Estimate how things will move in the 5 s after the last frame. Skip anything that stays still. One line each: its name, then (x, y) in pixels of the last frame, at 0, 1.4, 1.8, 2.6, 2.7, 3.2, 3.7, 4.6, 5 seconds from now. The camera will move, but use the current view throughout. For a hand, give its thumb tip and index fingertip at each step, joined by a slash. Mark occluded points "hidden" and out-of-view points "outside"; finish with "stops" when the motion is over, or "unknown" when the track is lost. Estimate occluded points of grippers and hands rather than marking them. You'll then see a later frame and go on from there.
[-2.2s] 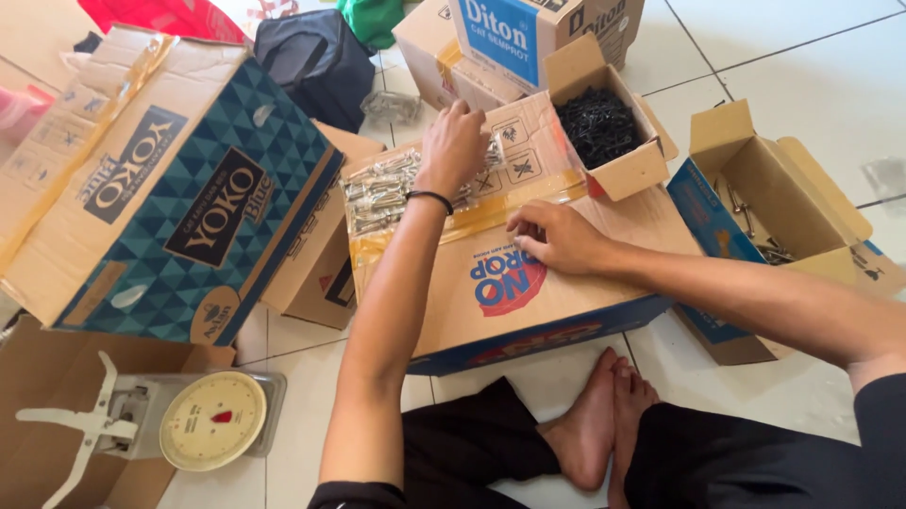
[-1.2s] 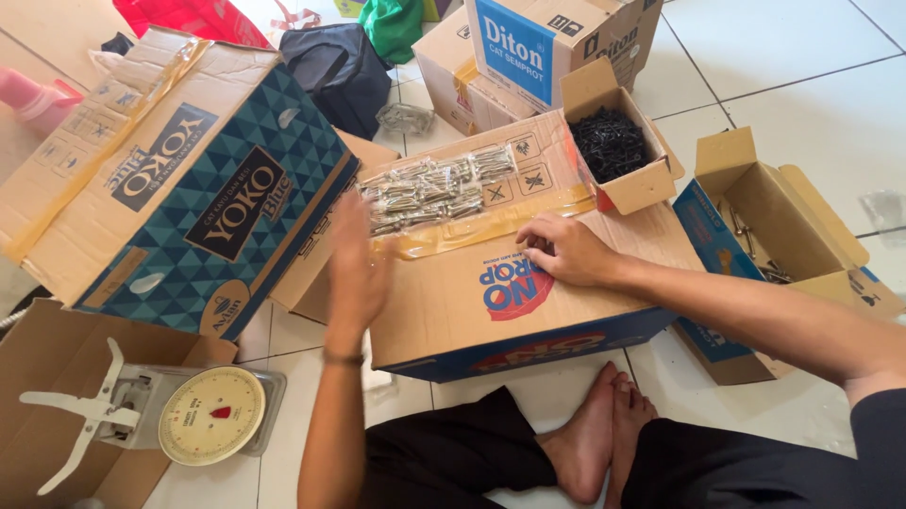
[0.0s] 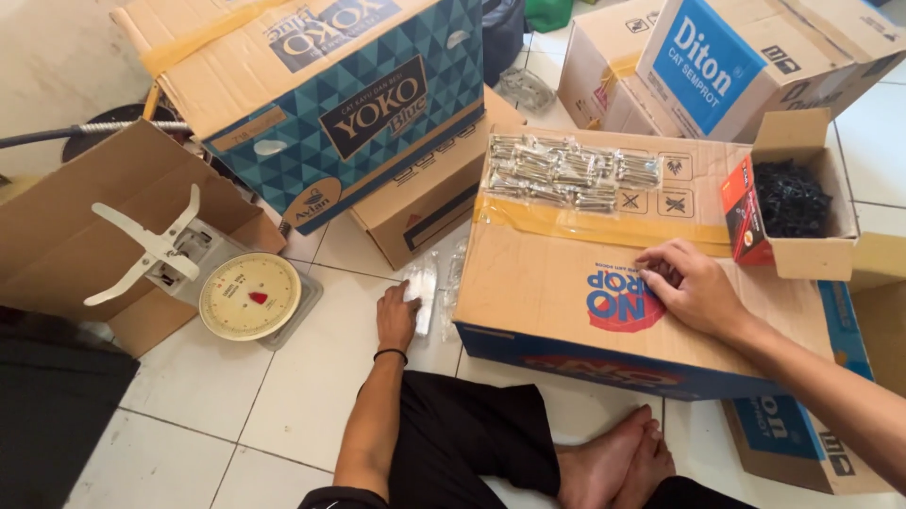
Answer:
small clear plastic bag: (422, 294) (675, 236) (674, 238) (660, 219) (673, 206) (664, 193) (652, 195) (644, 189) (678, 211)
left hand: (419, 303)/(420, 303) (655, 180)/(680, 213) (647, 210)/(645, 208) (644, 221)/(625, 227) (651, 229)/(628, 240) (646, 218)/(637, 223) (630, 215)/(631, 207) (628, 215)/(626, 208) (676, 261)/(681, 167)
right hand: (643, 273)/(638, 257) (703, 254)/(701, 248) (716, 259)/(719, 239) (667, 233)/(683, 250) (660, 233)/(680, 237) (667, 228)/(678, 235) (664, 207)/(669, 190) (656, 196)/(663, 186) (684, 222)/(679, 204)

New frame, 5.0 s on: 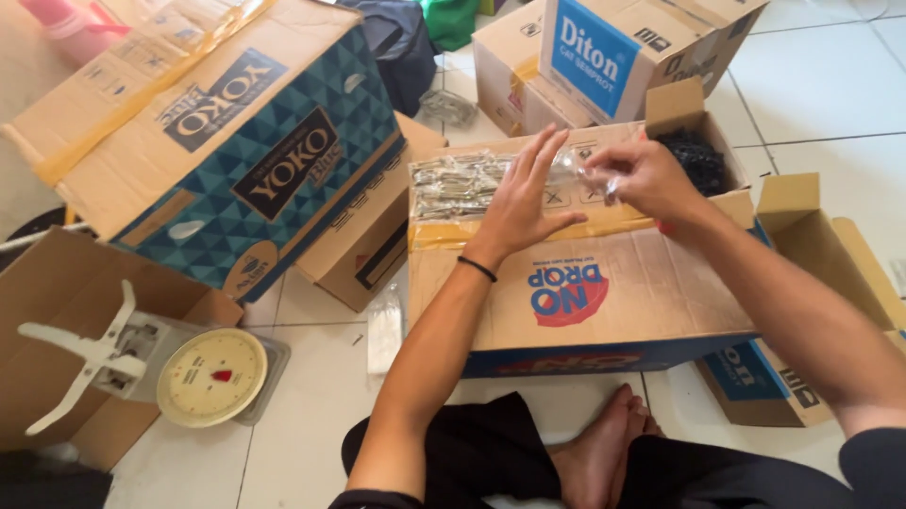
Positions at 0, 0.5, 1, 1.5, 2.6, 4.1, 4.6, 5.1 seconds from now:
small clear plastic bag: (580, 173) (585, 187) (563, 177) (574, 167) (561, 167) (604, 170) (595, 185) (592, 188)
left hand: (590, 217)/(566, 133) (547, 167)/(556, 152) (541, 160)/(541, 163) (546, 155)/(549, 156) (523, 140)/(529, 145) (586, 209)/(614, 148) (564, 192)/(591, 156) (556, 191)/(582, 162)
right hand: (591, 182)/(583, 167) (588, 194)/(586, 180) (587, 191)/(584, 191) (593, 178)/(581, 190) (596, 178)/(603, 170) (600, 182)/(599, 163) (589, 190)/(584, 181) (581, 200)/(580, 172)

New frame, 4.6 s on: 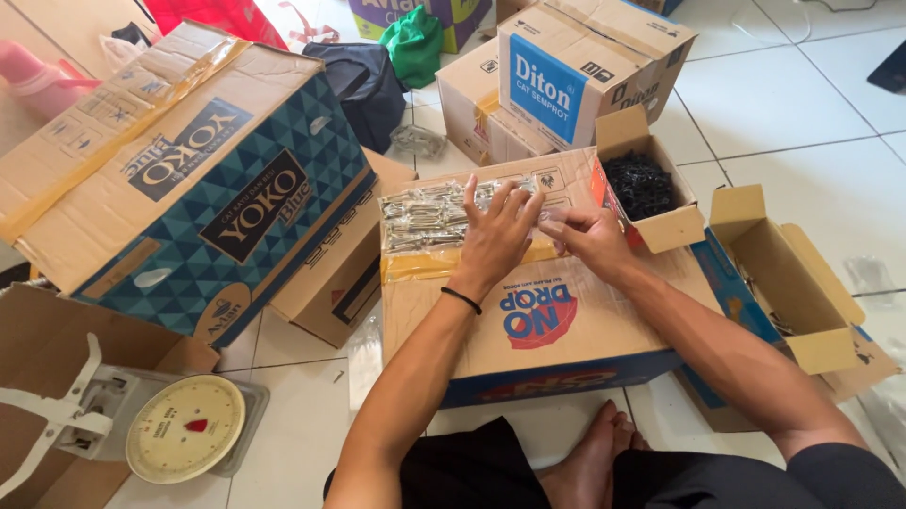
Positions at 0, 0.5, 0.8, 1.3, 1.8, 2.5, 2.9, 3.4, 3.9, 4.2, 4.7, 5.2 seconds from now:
small clear plastic bag: (549, 219) (547, 223) (536, 220) (556, 222) (544, 225) (529, 219) (529, 219) (542, 232) (538, 236) (544, 255) (542, 249) (527, 211)
left hand: (522, 227)/(542, 193) (515, 226)/(536, 198) (500, 227)/(513, 196) (538, 233)/(557, 202) (533, 224)/(541, 206) (530, 233)/(528, 203) (528, 231)/(529, 204) (536, 239)/(546, 215) (518, 241)/(527, 216) (536, 273)/(550, 243) (531, 280)/(547, 257) (531, 236)/(540, 200)
right hand: (543, 225)/(538, 216) (535, 236)/(532, 209) (545, 234)/(543, 207) (538, 240)/(545, 233) (540, 229)/(545, 250) (536, 248)/(542, 228) (533, 246)/(535, 213) (522, 264)/(512, 244) (592, 247)/(584, 218) (802, 237)/(815, 262) (766, 293)/(767, 300) (768, 215)/(744, 180)

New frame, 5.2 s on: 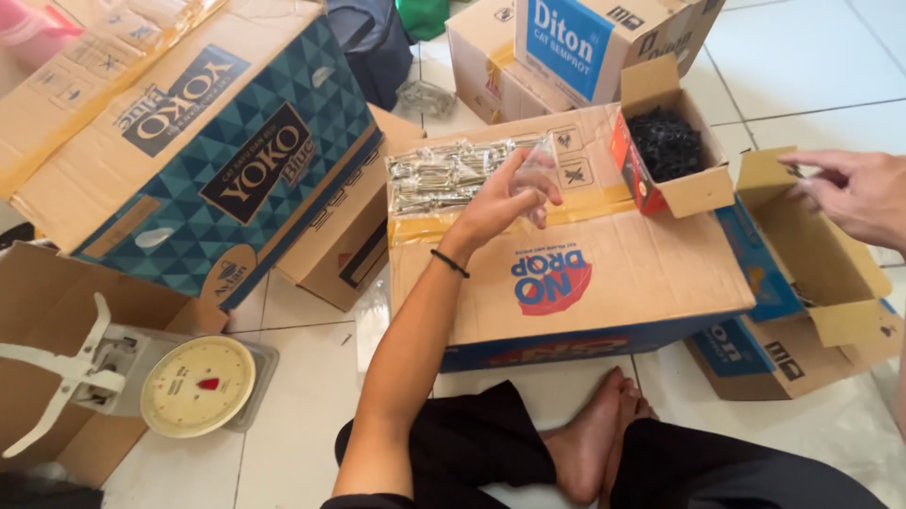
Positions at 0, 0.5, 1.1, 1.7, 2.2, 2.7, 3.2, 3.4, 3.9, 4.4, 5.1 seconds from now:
small clear plastic bag: (535, 173) (538, 177) (545, 177) (543, 158) (542, 165) (542, 168) (561, 142) (580, 145) (572, 145) (558, 153) (565, 144)
metal screw: (796, 171) (556, 176) (561, 192) (579, 125) (572, 140) (561, 162) (552, 179) (552, 170) (545, 172) (532, 163) (532, 158)
left hand: (539, 199)/(550, 160) (570, 218)/(554, 129) (558, 213)/(556, 128) (557, 182)/(529, 108) (557, 176)/(520, 113) (560, 183)/(542, 117) (556, 185)/(554, 164) (549, 174)/(546, 167) (550, 170)/(544, 166) (541, 169)/(539, 163) (540, 166)/(532, 148)
right hand: (797, 180)/(774, 141) (576, 182)/(565, 176) (570, 192)/(562, 193) (586, 144)/(579, 124) (568, 147)/(575, 118) (545, 177)/(524, 166) (592, 142)/(586, 144) (607, 134)/(598, 131) (593, 147)/(581, 146) (592, 149)/(577, 145) (601, 142)/(594, 137)

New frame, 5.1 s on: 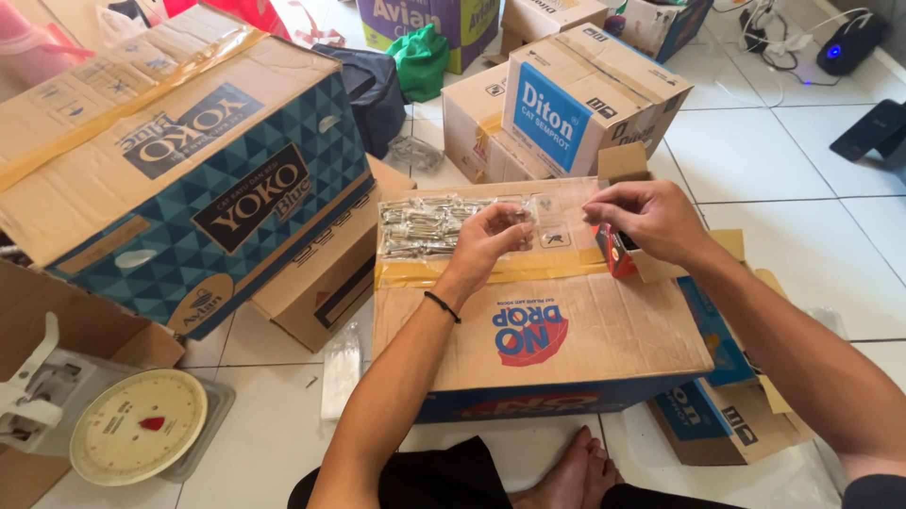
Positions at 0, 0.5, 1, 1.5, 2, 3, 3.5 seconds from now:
small clear plastic bag: (558, 209) (560, 204) (557, 203) (549, 197) (542, 194) (566, 204) (561, 220)
metal screw: hidden hidden hidden hidden hidden (596, 204) (559, 228)
left hand: (533, 226)/(525, 210) (531, 224)/(526, 207) (523, 219)/(522, 206) (517, 211)/(515, 200) (509, 209)/(506, 199) (535, 227)/(526, 206) (541, 231)/(534, 216)
right hand: (591, 212)/(585, 206) (589, 221)/(588, 199) (661, 187)/(658, 179) (786, 343)/(750, 325) (722, 329)/(728, 340) (602, 203)/(608, 195) (577, 214)/(573, 200)

